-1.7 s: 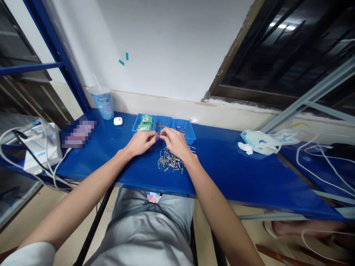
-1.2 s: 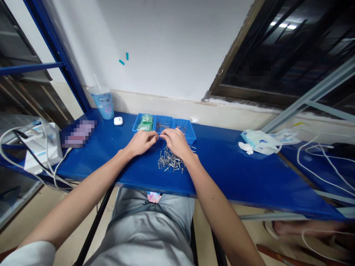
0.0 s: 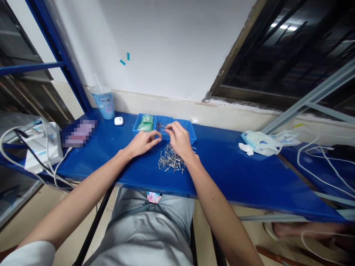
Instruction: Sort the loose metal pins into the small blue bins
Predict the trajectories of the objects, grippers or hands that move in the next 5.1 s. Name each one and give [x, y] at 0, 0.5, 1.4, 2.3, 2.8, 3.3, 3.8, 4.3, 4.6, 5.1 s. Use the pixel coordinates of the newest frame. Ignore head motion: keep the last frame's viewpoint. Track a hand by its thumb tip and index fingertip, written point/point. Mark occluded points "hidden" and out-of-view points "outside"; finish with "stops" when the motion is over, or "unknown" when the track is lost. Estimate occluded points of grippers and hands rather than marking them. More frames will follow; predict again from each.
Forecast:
left hand: [161, 140]/[162, 140] [160, 152]/[162, 154] [162, 155]/[161, 154] [158, 136]/[158, 139] [159, 138]/[159, 139] [157, 137]/[158, 138] [159, 136]/[160, 136] [157, 135]/[159, 137] [156, 137]/[159, 141] [157, 137]/[157, 142]
right hand: [167, 129]/[164, 131] [173, 124]/[170, 122] [164, 132]/[161, 134] [160, 138]/[159, 139] [161, 136]/[160, 139] [158, 136]/[157, 136] [160, 135]/[159, 136] [160, 136]/[159, 136] [162, 133]/[160, 135] [160, 136]/[159, 137]

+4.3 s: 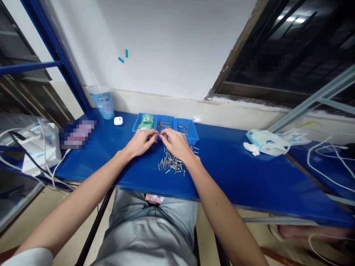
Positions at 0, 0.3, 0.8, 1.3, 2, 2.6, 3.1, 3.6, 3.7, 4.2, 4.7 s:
small metal pin: [159, 134] [160, 134] [158, 136] [160, 135] [160, 135] [159, 135] [159, 136] [165, 130] [173, 122] hidden hidden
left hand: [157, 135]/[160, 137] [157, 137]/[159, 141] [157, 137]/[157, 143] [157, 138]/[158, 142] [157, 138]/[158, 143] [157, 137]/[157, 142] [158, 137]/[157, 143] [161, 139]/[162, 141] [162, 144]/[164, 143] [160, 149]/[161, 151] [159, 136]/[159, 137]
right hand: [161, 136]/[160, 137] [162, 133]/[160, 135] [161, 137]/[160, 137] [162, 134]/[160, 137] [163, 134]/[162, 137] [161, 135]/[161, 137] [161, 136]/[160, 137] [167, 130]/[163, 133] [175, 125]/[169, 126] [168, 129]/[165, 130] [161, 136]/[159, 136]

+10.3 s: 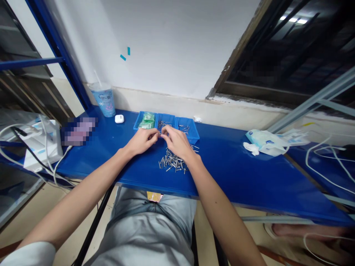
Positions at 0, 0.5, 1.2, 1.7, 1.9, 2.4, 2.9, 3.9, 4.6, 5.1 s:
left hand: [158, 135]/[156, 141] [158, 135]/[158, 141] [159, 136]/[158, 141] [159, 136]/[157, 142] [160, 136]/[158, 142] [160, 136]/[158, 142] [160, 136]/[159, 140] [164, 153]/[166, 152] [164, 149]/[162, 150] [160, 134]/[160, 135]
right hand: [162, 135]/[160, 134] [161, 135]/[160, 134] [161, 135]/[161, 137] [162, 135]/[161, 136] [161, 136]/[160, 135] [161, 135]/[161, 136] [162, 134]/[161, 138] [168, 126]/[169, 134] [160, 134]/[163, 141] [164, 132]/[161, 134]

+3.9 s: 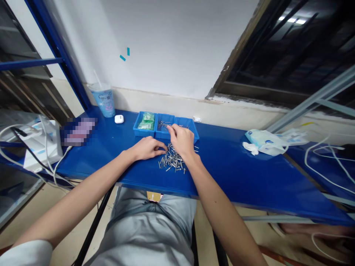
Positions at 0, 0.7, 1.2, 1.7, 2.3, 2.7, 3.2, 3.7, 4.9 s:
left hand: [165, 152]/[167, 152] [164, 149]/[162, 150] [160, 134]/[160, 135] [161, 138]/[160, 137] [160, 136]/[158, 137] [160, 134]/[159, 136] [157, 134]/[158, 140] stops
right hand: [168, 126]/[170, 134] [161, 134]/[164, 141] [164, 132]/[161, 134] [161, 133]/[161, 137] [162, 135]/[159, 137] [162, 136]/[159, 136] [163, 133]/[161, 132] [163, 134]/[161, 134] [161, 135]/[161, 137]

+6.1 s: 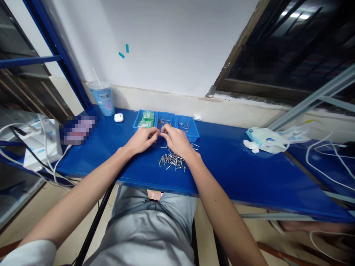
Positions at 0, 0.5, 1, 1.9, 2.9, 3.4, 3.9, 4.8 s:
small metal pin: [160, 133] [160, 133] [160, 133] [160, 133] [159, 134] [160, 134] [180, 121] hidden
left hand: [158, 133]/[159, 139] [159, 133]/[161, 136] [159, 134]/[161, 136] [159, 135]/[160, 134] [159, 136]/[159, 136] [159, 135]/[160, 135] [163, 145]/[162, 145] [159, 134]/[159, 135]
right hand: [161, 133]/[160, 134] [161, 134]/[161, 133] [162, 134]/[161, 134] [161, 133]/[162, 136] [160, 134]/[161, 137] [161, 134]/[161, 137] [182, 121]/[175, 118] [161, 134]/[159, 135]

